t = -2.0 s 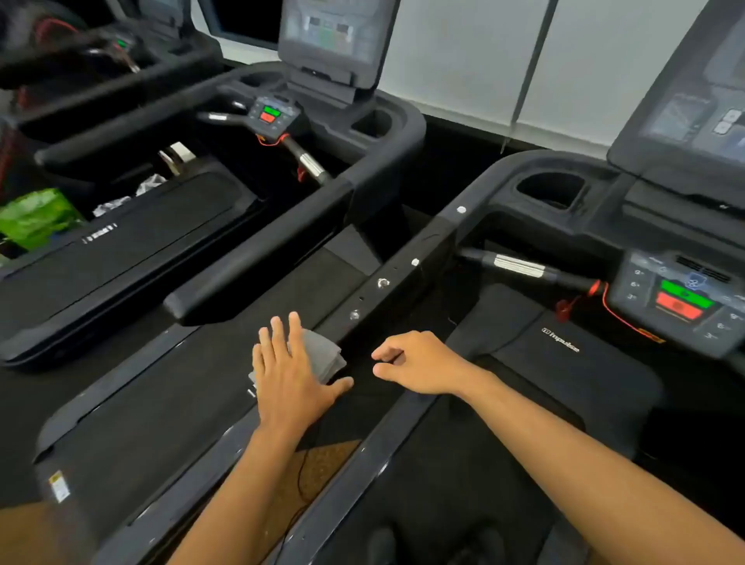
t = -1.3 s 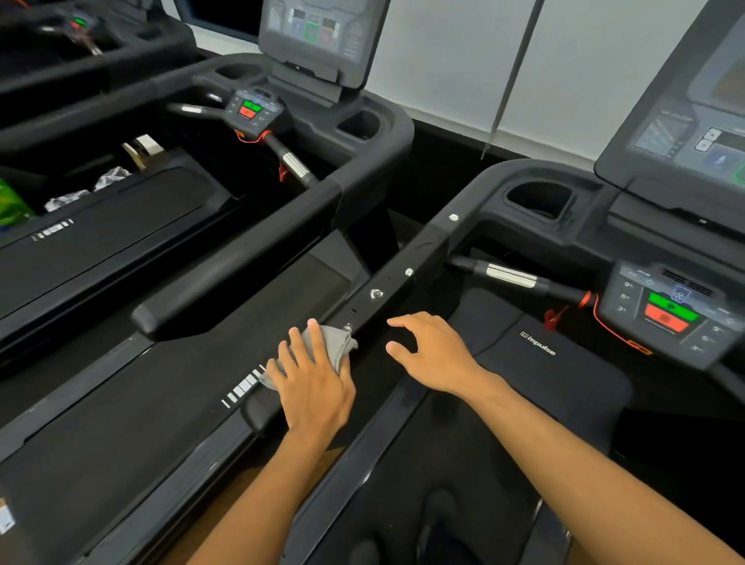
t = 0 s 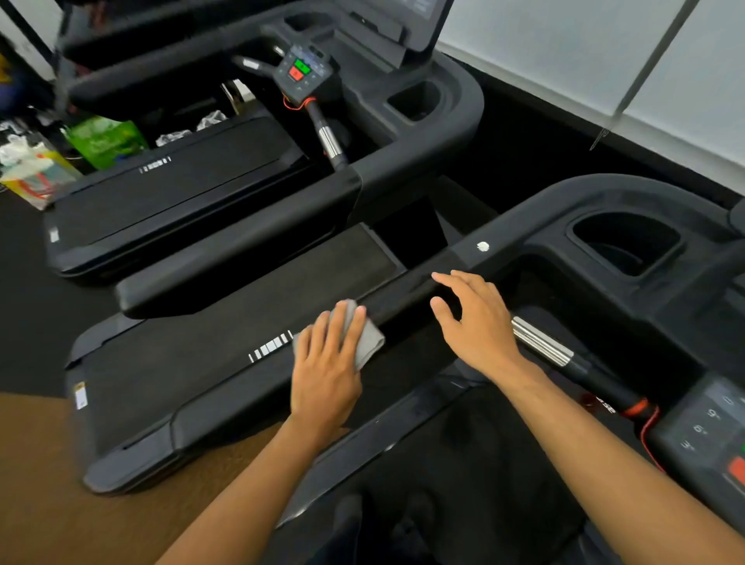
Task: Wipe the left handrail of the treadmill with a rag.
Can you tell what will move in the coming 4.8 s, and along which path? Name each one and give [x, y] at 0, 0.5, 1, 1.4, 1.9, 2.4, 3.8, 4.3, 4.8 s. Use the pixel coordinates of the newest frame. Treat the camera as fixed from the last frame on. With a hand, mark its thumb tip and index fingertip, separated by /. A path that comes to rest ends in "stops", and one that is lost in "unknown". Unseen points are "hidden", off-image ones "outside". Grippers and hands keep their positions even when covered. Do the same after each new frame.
grey rag: [353, 334] [399, 308] [449, 275] [362, 332] [472, 263] [554, 202] [564, 202] [673, 196] [711, 259]
left hand: [346, 364]/[353, 310] [402, 327]/[400, 281] [438, 300]/[442, 251] [364, 377]/[369, 309] [475, 289]/[477, 232] [566, 215]/[556, 182] [581, 211]/[554, 190] [687, 208]/[674, 173] [716, 279]/[704, 253]
right hand: [438, 300]/[439, 274] [478, 296]/[480, 268] [483, 270]/[486, 243] [489, 261]/[493, 238] [536, 268]/[550, 244] [590, 243]/[603, 220] [647, 241]/[666, 222] [697, 279]/[726, 269] [719, 293]/[743, 281]

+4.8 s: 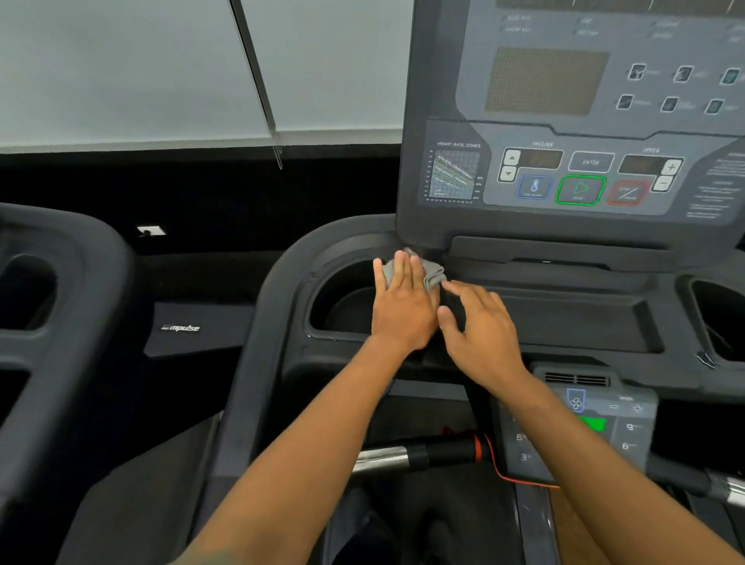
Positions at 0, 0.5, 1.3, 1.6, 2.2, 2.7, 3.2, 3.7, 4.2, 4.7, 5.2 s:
grey rag: [417, 273] [408, 334] [320, 364] [331, 352] [345, 262] [351, 249] [363, 246] [363, 267] [378, 278] [359, 311] [373, 311]
left hand: [433, 293]/[409, 264] [432, 351]/[409, 310] [341, 380]/[328, 344] [353, 364]/[326, 343] [352, 273]/[351, 249] [362, 260]/[365, 244] [375, 260]/[368, 232] [360, 260]/[359, 272] [393, 283]/[396, 290] [338, 312]/[339, 320] [367, 325]/[361, 335]
right hand: [444, 312]/[447, 287] [462, 346]/[460, 311] [437, 360]/[428, 320] [416, 358]/[410, 318] [400, 317]/[402, 284] [402, 303]/[404, 280] [405, 305]/[408, 279] [413, 298]/[411, 283] [405, 294]/[402, 277] [388, 292]/[384, 273] [396, 292]/[394, 276]

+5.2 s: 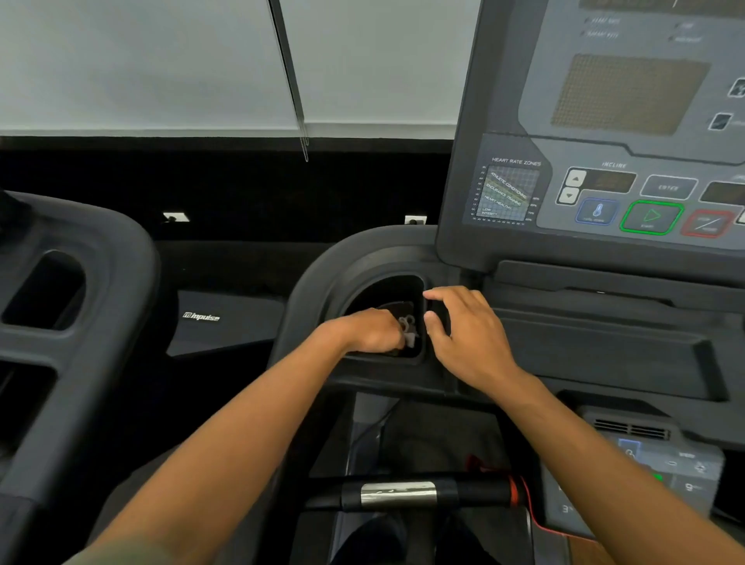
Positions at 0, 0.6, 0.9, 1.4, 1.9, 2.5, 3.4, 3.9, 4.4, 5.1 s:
grey rag: [405, 330] [414, 350] [377, 342] [382, 343] [404, 296] [406, 303] [409, 317] [296, 372] [324, 278] [432, 244]
left hand: [397, 343]/[391, 355] [408, 357]/[396, 370] [377, 351]/[379, 350] [382, 329]/[380, 323] [396, 314]/[398, 310] [403, 319]/[405, 312] [407, 305]/[419, 315] [336, 403]/[325, 387] [336, 297]/[320, 256] [440, 257]/[441, 222]
right hand: [432, 314]/[430, 295] [427, 318]/[423, 299] [419, 316]/[419, 296] [431, 319]/[431, 298] [425, 320]/[424, 299] [418, 323]/[420, 297] [427, 314]/[416, 291] [386, 313]/[377, 293] [407, 316]/[403, 293] [416, 324]/[418, 300]

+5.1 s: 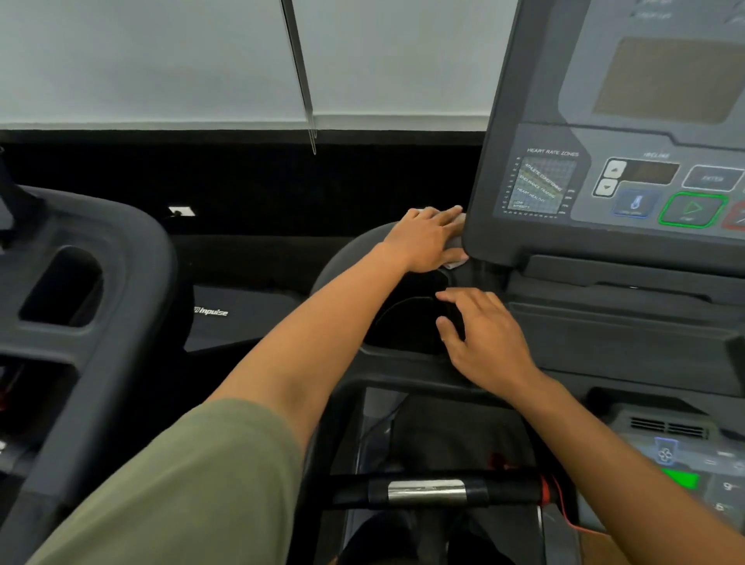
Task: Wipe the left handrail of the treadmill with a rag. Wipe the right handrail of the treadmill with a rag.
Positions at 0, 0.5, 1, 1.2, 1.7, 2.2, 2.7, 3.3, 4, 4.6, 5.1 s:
grey rag: [454, 239] [344, 280] [295, 470] [282, 529] [306, 391] [271, 560] [327, 442] [476, 490] [370, 488] [427, 501] [462, 478]
left hand: [463, 252]/[463, 216] [354, 302]/[344, 267] [311, 510]/[292, 462] outside/[276, 522] [329, 401]/[290, 360] outside/[262, 532] [347, 458]/[342, 413] [527, 493]/[517, 474] [397, 491]/[387, 462] [438, 510]/[450, 475] [493, 471]/[474, 457]
right hand: [443, 321]/[443, 296] [407, 343]/[401, 316] [394, 440]/[379, 408] [390, 466]/[375, 431] [381, 480]/[370, 442] [422, 487]/[418, 447] [513, 540]/[509, 493] [566, 546]/[555, 505] [567, 545]/[546, 502] [608, 548]/[592, 505] outside/[624, 527]

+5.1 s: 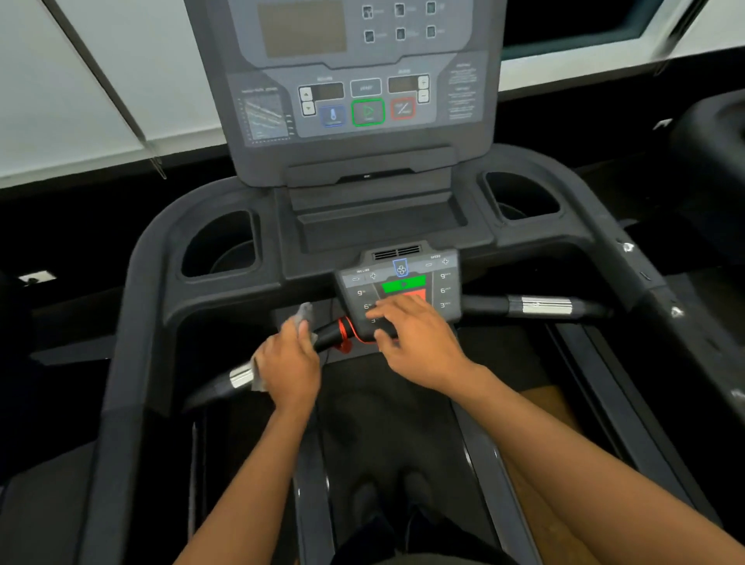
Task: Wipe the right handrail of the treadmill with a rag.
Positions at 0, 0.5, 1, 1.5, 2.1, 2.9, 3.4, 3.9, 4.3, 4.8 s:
grey rag: [283, 344] [314, 360] [417, 334] [480, 258] [510, 277] [543, 300] [531, 286] [560, 198] [491, 213] [472, 176]
left hand: [298, 326]/[295, 330] [300, 341]/[315, 354] [413, 334]/[420, 300] [480, 273]/[476, 251] [517, 253]/[512, 239] [527, 264]/[530, 251] [507, 254]/[515, 245] [507, 200]/[516, 191] [494, 189]/[501, 179] [484, 195]/[489, 186]
right hand: [382, 334]/[374, 316] [357, 335]/[352, 314] [423, 302]/[406, 314] [483, 281]/[473, 267] [479, 303]/[473, 296] [548, 326]/[550, 294] [541, 286]/[541, 300] [574, 196]/[571, 220] [508, 242]/[494, 209] [479, 180]/[470, 160]

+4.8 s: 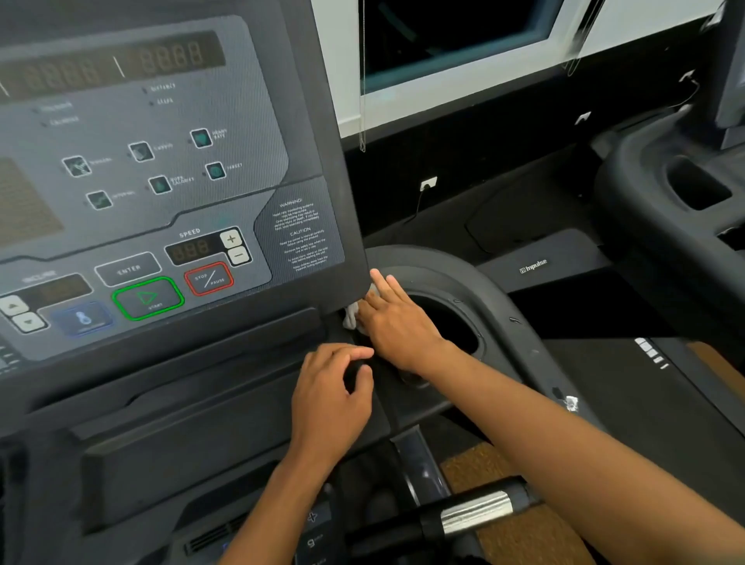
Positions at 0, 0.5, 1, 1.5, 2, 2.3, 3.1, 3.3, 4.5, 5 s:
grey rag: [357, 312] [391, 280] [494, 349] [464, 333] [401, 369] [443, 324] [392, 330] [400, 346] [401, 344] [403, 355]
left hand: [366, 367]/[373, 351] [380, 379]/[378, 355] [405, 382]/[399, 354] [377, 401]/[370, 375] [369, 392]/[366, 368] [370, 381]/[371, 361] [361, 363]/[360, 340] [362, 362]/[361, 339] [376, 360]/[373, 334] [375, 360]/[372, 334]
right hand: [367, 319]/[353, 288] [417, 301]/[398, 266] [509, 377]/[505, 334] [478, 362]/[471, 324] [411, 404]/[402, 369] [459, 330]/[464, 343] [403, 340]/[399, 340] [420, 357]/[416, 368] [414, 350]/[419, 357] [413, 366]/[405, 365]

